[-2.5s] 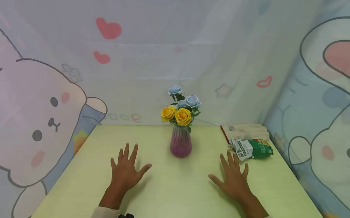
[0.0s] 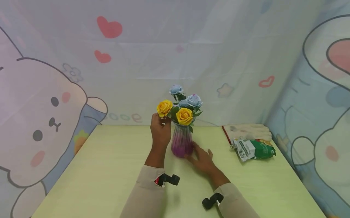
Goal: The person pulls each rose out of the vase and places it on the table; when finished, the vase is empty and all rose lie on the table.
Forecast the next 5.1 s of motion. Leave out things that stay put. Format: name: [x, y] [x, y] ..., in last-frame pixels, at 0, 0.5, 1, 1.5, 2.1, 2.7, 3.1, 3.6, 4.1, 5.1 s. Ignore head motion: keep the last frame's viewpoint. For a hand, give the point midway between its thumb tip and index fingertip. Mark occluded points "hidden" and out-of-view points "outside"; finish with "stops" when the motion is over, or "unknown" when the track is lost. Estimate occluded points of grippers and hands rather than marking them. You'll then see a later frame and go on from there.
yellow rose: [165, 109] [155, 104] [155, 99] [148, 101] [146, 99] [126, 102] [114, 110] [124, 111] [156, 115] [163, 130]
left hand: [168, 114] [161, 106] [169, 118] [168, 114] [171, 114] [159, 110] [148, 111] [145, 115] [159, 132] [163, 144]

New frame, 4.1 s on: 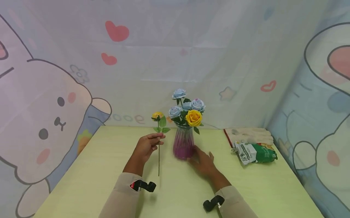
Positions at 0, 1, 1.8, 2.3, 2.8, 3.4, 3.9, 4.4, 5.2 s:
yellow rose: [158, 117] [165, 131] [171, 133] stops
left hand: [161, 133] [165, 145] [166, 146] [168, 146] [170, 146] [169, 137] [176, 131] [174, 117] [176, 112]

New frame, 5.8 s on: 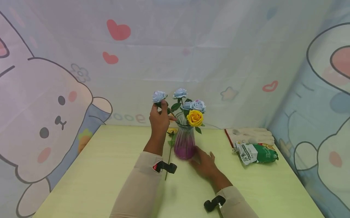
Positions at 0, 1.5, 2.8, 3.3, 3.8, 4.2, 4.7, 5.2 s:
light blue rose: [159, 97] [154, 95] [145, 92] [147, 90] [134, 86] [112, 89] [135, 89] [156, 103]
left hand: [164, 100] [167, 109] [171, 108] [170, 108] [162, 104] [146, 102] [151, 111] [157, 127]

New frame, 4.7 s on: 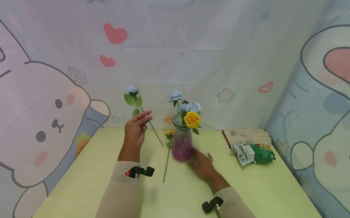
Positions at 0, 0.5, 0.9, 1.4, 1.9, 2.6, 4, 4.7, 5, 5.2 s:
light blue rose: [133, 91] [153, 105] [156, 118] [159, 129] [162, 132] stops
left hand: [148, 113] [154, 129] [156, 138] [159, 147] [159, 148] [161, 148] [168, 135] [179, 127] [184, 125] [186, 125]

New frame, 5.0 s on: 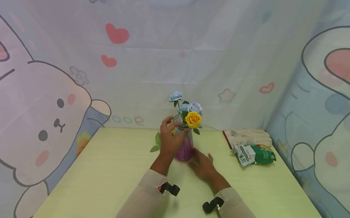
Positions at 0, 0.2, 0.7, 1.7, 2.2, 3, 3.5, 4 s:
yellow rose: [193, 120] [193, 120] [194, 120] [165, 105] [153, 97] [133, 101] [129, 103] [112, 107]
left hand: [185, 125] [187, 125] [189, 125] [175, 115] [172, 118] [165, 113] [163, 112] [149, 111]

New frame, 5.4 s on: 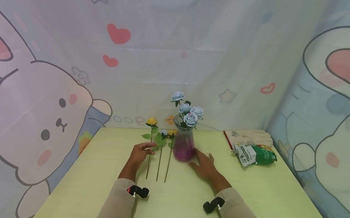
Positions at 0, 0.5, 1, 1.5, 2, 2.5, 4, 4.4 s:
yellow rose: [152, 123] [154, 129] [154, 131] [156, 133] [154, 134] stops
left hand: [154, 144] [153, 148] [152, 149] [152, 149] [151, 150] [152, 146] [175, 131] [182, 129]

